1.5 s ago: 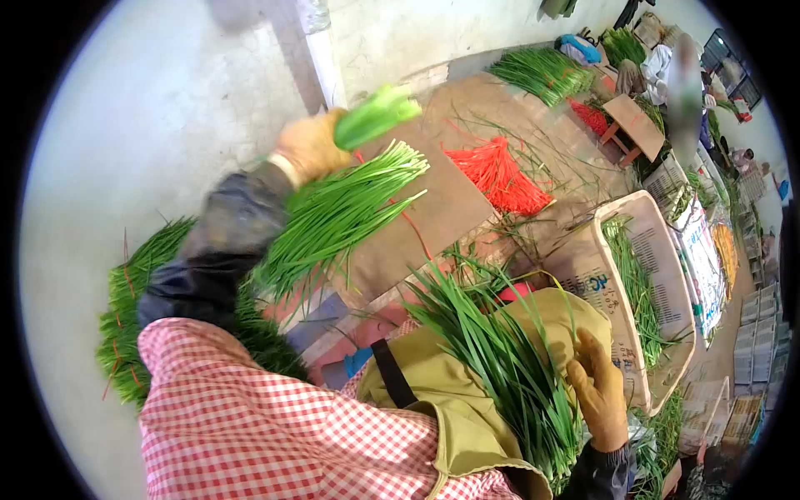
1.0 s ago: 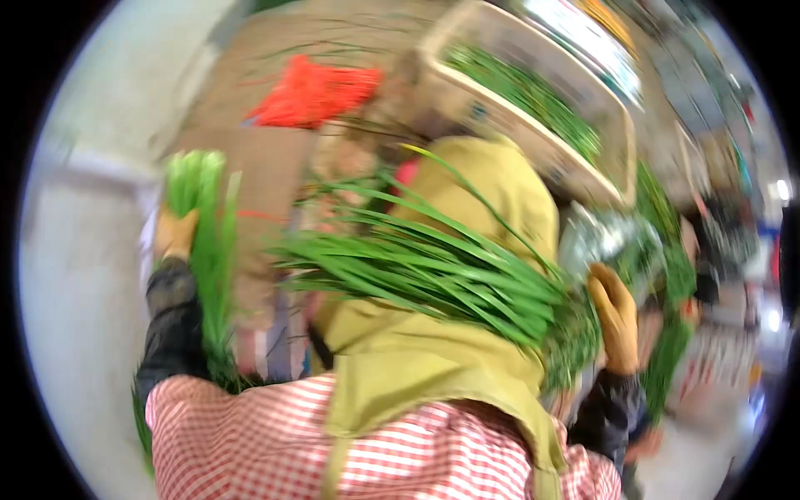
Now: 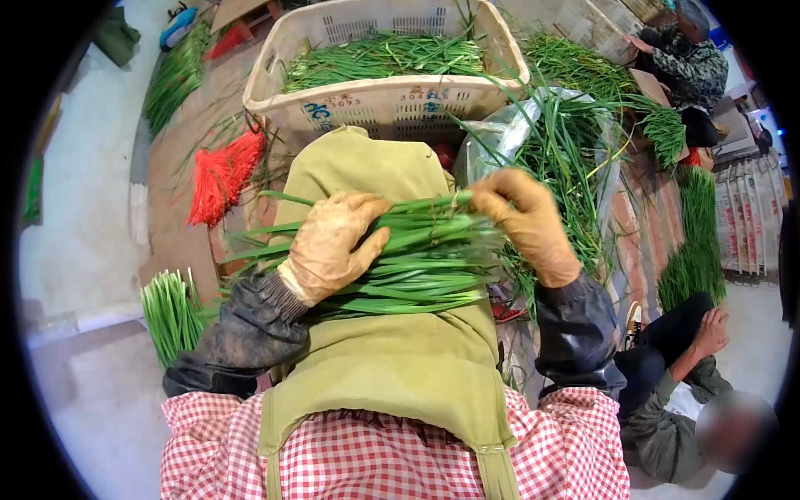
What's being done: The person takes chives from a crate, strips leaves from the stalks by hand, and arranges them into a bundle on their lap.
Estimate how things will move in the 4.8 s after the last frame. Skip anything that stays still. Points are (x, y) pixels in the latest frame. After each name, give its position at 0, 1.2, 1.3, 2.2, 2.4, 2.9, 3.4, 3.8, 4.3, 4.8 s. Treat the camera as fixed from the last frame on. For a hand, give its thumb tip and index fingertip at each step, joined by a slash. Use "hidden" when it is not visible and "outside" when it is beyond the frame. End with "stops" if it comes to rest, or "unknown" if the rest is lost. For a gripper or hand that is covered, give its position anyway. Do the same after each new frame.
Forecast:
bunch of green chives: (412, 206) (393, 166) (391, 165) (404, 173) (360, 132) (374, 97) (383, 116) (298, 93) (390, 124) (331, 50)
left hand: (382, 231)/(384, 209) (356, 184)/(360, 180) (359, 183)/(361, 178) (386, 182)/(389, 180) (322, 135)/(326, 73) (401, 109)/(403, 115) (400, 131)/(414, 126) (276, 42)/(345, 42) (413, 75)/(453, 81) outside/(402, 73)
right hand: (476, 198)/(472, 193) (447, 152)/(447, 156) (429, 149)/(426, 157) (434, 116)/(430, 125) (439, 78)/(423, 74) (458, 188)/(457, 175) (525, 115)/(491, 118) (490, 119)/(468, 120) (485, 59)/(458, 62) outside

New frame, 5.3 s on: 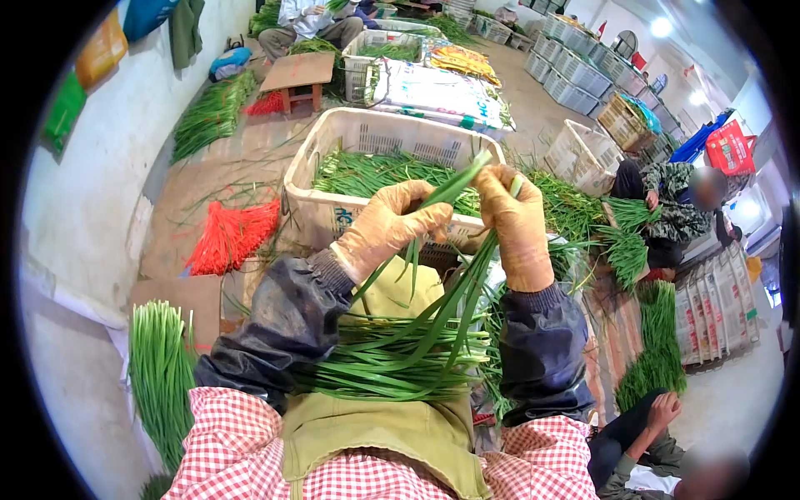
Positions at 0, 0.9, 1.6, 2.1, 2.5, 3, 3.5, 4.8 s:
bunch of green chives: (431, 204) (457, 234) (439, 200) (429, 219) (391, 213) (359, 208) (446, 278) (427, 257)
left hand: (450, 209)/(448, 213) (471, 232)/(481, 220) (446, 205)/(456, 194) (431, 212)/(440, 205) (347, 116)/(355, 100) (359, 231)/(352, 215) (450, 295)/(455, 282) (443, 281)/(451, 264)
right hand: (479, 170)/(470, 179) (512, 130)/(482, 147) (499, 166)/(493, 170) (534, 162)/(536, 148) (515, 136)/(514, 154) (478, 341)/(477, 332) (500, 282)/(492, 287) (488, 316)/(485, 311)

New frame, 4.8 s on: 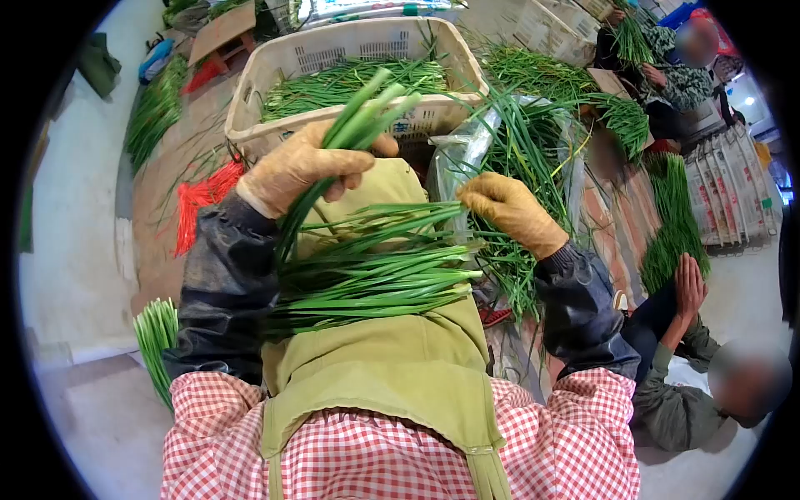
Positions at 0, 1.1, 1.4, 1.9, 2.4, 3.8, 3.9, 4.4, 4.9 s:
bunch of green chives: (348, 137) (386, 181) (363, 158) (357, 159) (325, 144) (308, 108) (319, 124) (370, 198) (370, 196)
left hand: (372, 159)/(388, 139) (395, 203)/(392, 181) (383, 177)/(378, 173) (383, 180)/(384, 175) (341, 161)/(343, 150) (322, 116)/(314, 95) (338, 134)/(343, 115) (379, 220)/(372, 205) (381, 212)/(374, 205)
right hand: (466, 196)/(464, 191) (452, 146)/(446, 159) (404, 163)/(403, 176) (445, 121)/(437, 130) (474, 249)/(467, 236) (474, 241)/(468, 226) (469, 249)/(465, 238) (460, 175)/(445, 176) (493, 178)/(498, 154)

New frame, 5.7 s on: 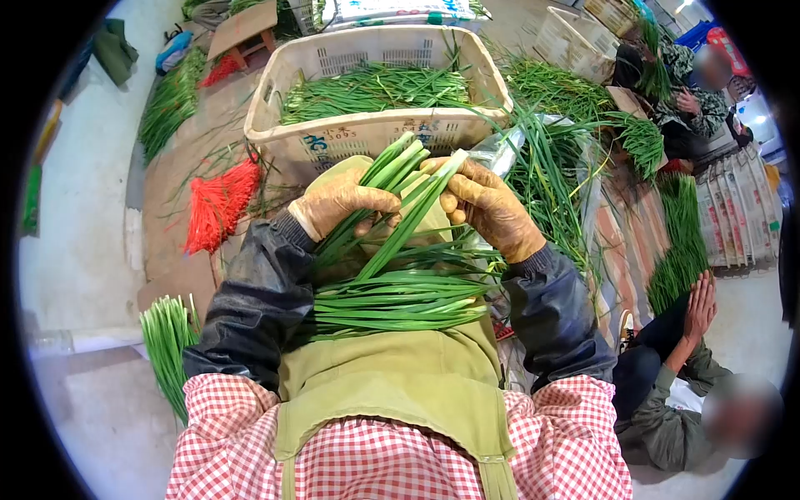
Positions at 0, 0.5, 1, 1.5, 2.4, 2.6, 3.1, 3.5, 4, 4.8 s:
bunch of green chives: (375, 185) (353, 167) (370, 180) (366, 180) (347, 171) (361, 177) (356, 170) (401, 210) (401, 204) (395, 209)
loose pile of chives: (394, 297) (394, 297) (394, 297) (394, 297) (406, 284) (410, 276) (409, 266) (435, 263) (436, 261) (427, 266)
left hand: (400, 201)/(400, 205) (384, 177)/(392, 176) (393, 196)/(402, 181) (387, 186)/(412, 165) (381, 180)/(397, 148) (395, 187)/(411, 169) (389, 181)/(400, 154) (421, 230)/(424, 227) (419, 217)/(426, 210) (409, 224)/(413, 217)
right hand: (458, 177)/(429, 170) (447, 178)/(445, 184) (561, 128)/(551, 123) (500, 271)/(499, 260) (505, 237)/(506, 231) (514, 219)/(515, 213) (506, 236)/(507, 237) (525, 221)/(517, 211) (549, 217)/(545, 211) (505, 235)/(496, 240)

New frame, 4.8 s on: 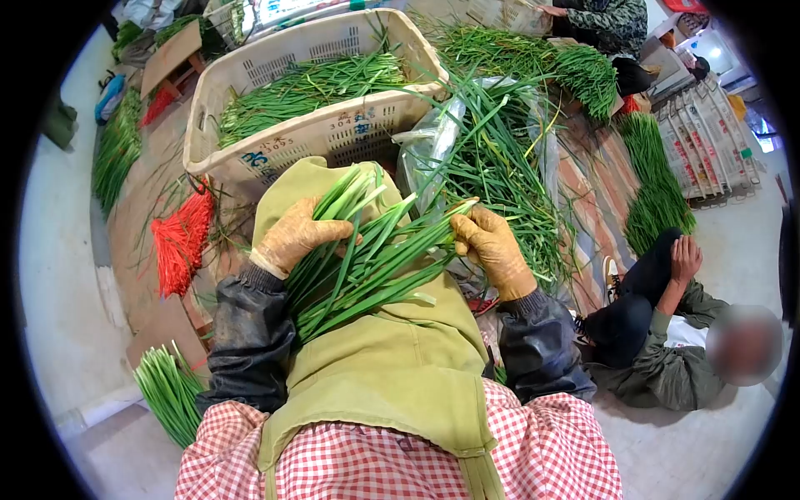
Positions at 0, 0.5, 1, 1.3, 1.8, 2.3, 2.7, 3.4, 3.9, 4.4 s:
bunch of green chives: (335, 215) (338, 215) (353, 209) (386, 200) (341, 206) (285, 196) (342, 208) (331, 202) (296, 210) (240, 261)
loose pile of chives: (381, 265) (392, 264) (397, 262) (392, 274) (392, 274) (392, 274) (392, 274) (395, 272) (375, 262) (357, 245)
left hand: (352, 229)/(357, 218) (353, 225)/(354, 220) (393, 235)/(381, 185) (414, 219)/(392, 175) (374, 217)/(379, 206) (318, 201)/(329, 179) (375, 232)/(384, 208) (361, 222)/(378, 180) (321, 175)/(344, 149) (245, 229)/(288, 209)
right hand: (457, 215)/(449, 222) (490, 206)/(492, 209) (488, 179)/(480, 184) (468, 175)/(470, 179) (475, 149)/(460, 134) (413, 190)/(397, 170) (402, 179)/(403, 163) (501, 227)/(491, 227) (489, 175)/(483, 149) (454, 241)/(444, 225)

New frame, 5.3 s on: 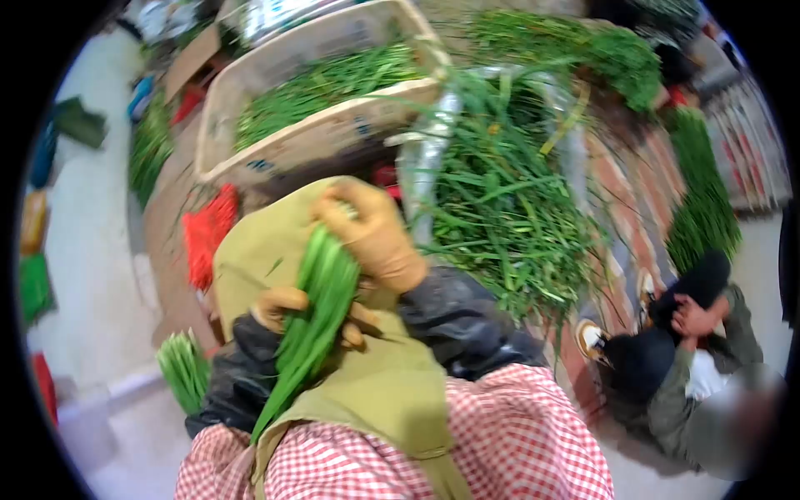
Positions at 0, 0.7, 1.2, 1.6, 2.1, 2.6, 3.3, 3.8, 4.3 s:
bunch of green chives: (319, 300) (289, 298) (249, 306) (254, 305) (265, 311) (254, 305) (221, 292) (231, 261) (130, 259)
left hand: (316, 300)/(366, 286) (290, 297)/(315, 277) (251, 314)/(285, 284) (246, 301)/(292, 280) (243, 288)/(291, 275) (237, 287)/(283, 279) (243, 296)/(241, 258) (245, 361)/(221, 315) (136, 331)/(117, 297)
right hand: (320, 208)/(319, 210) (265, 178)/(284, 185) (291, 116)/(315, 133) (249, 225)/(262, 219) (263, 198)/(282, 220) (324, 280)/(330, 297) (206, 206)/(219, 178) (254, 71)/(270, 45) (47, 207)/(52, 163)

